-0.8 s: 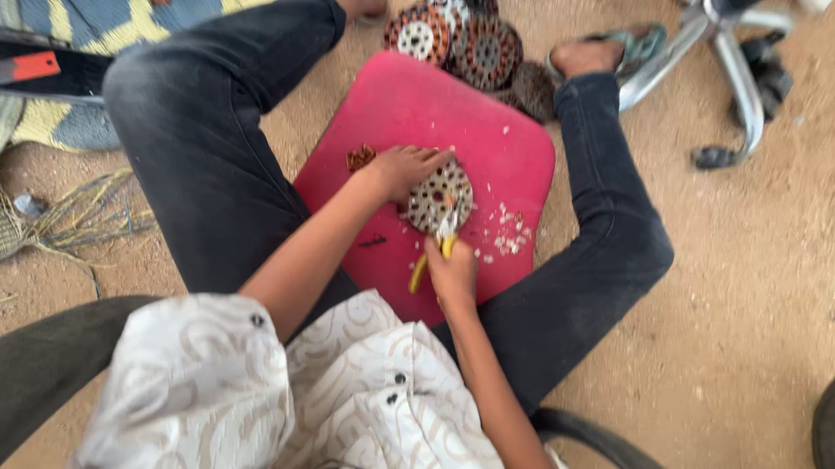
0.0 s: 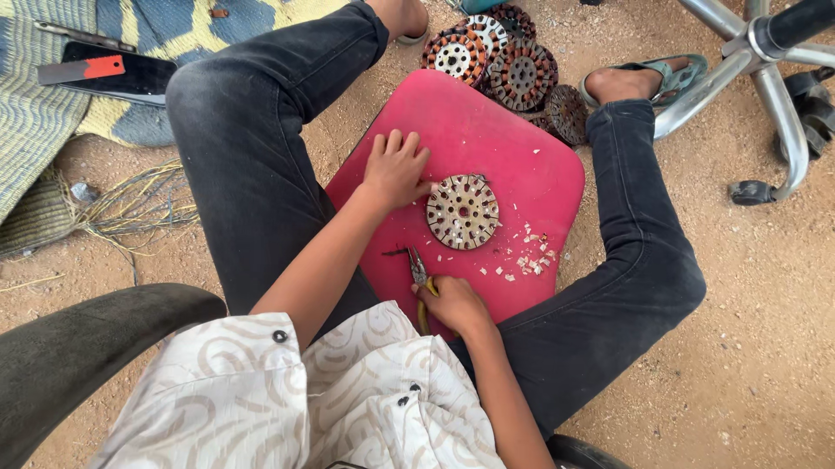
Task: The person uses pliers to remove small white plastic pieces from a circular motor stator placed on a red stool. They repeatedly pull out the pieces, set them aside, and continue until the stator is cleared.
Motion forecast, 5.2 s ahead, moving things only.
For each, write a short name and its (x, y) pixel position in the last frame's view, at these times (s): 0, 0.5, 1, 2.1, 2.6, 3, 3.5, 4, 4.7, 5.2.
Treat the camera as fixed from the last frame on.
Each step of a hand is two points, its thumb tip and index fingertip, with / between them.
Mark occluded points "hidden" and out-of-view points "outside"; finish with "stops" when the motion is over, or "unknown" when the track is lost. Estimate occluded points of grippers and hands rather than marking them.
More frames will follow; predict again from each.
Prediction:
bare gray metal stator: (462, 211) (462, 211) (462, 211) (462, 211) (462, 211) (457, 211) (463, 202) (542, 220) (594, 250) (582, 273)
left hand: (431, 188)/(420, 160) (431, 199)/(413, 178) (442, 144)/(405, 155) (481, 190)/(490, 179) (417, 109)/(425, 101) (420, 98)/(426, 95) (407, 100)/(412, 97) (405, 87)/(413, 88) (388, 54)/(397, 51) (385, 54)/(396, 53)
right hand: (414, 286)/(430, 296) (438, 259)/(450, 264) (444, 223)/(446, 219) (484, 176)/(471, 158) outside (436, 230)/(464, 157) (439, 233)/(464, 171) (512, 223)/(553, 177) (606, 213)/(599, 229) (577, 236)/(585, 245)

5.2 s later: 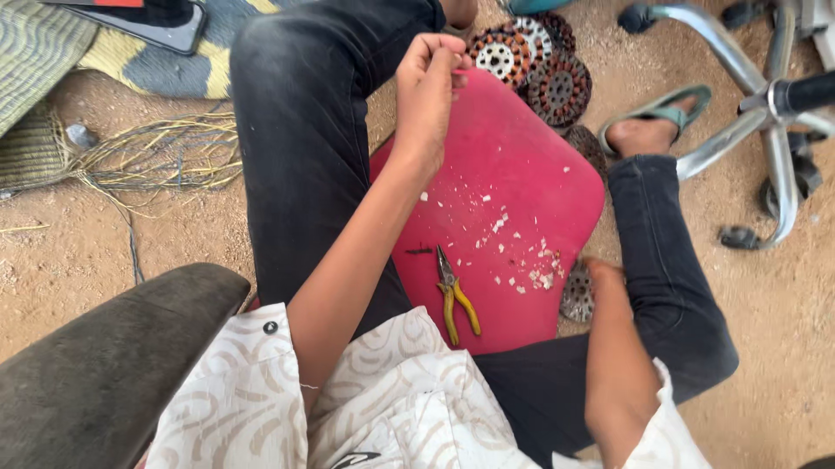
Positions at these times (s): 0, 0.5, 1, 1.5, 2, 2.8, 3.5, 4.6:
bare gray metal stator: (581, 292) (583, 274) (626, 257) (674, 237) stops
dark brown wound stator: (586, 149) (586, 149) (586, 149) (586, 149) (586, 149) (586, 149) (586, 149) (595, 91)
small white plastic scraps: (526, 261) (526, 261) (526, 261) (553, 253) (552, 264) (553, 268) hidden (575, 217)
left hand: (451, 50)/(464, 51) (449, 44)/(462, 48) (450, 52)/(461, 54) (423, 60)/(431, 60) (433, 57)/(443, 60) (434, 53)/(442, 53) (414, 39)/(424, 39) (428, 95)/(438, 98)
right hand: (577, 254)/(581, 264) (554, 290)/(555, 296) (612, 257)/(598, 255) (462, 262)/(449, 225) (421, 212)/(431, 175) (495, 227)/(523, 207) (533, 232)/(574, 227) (582, 108)/(602, 53)

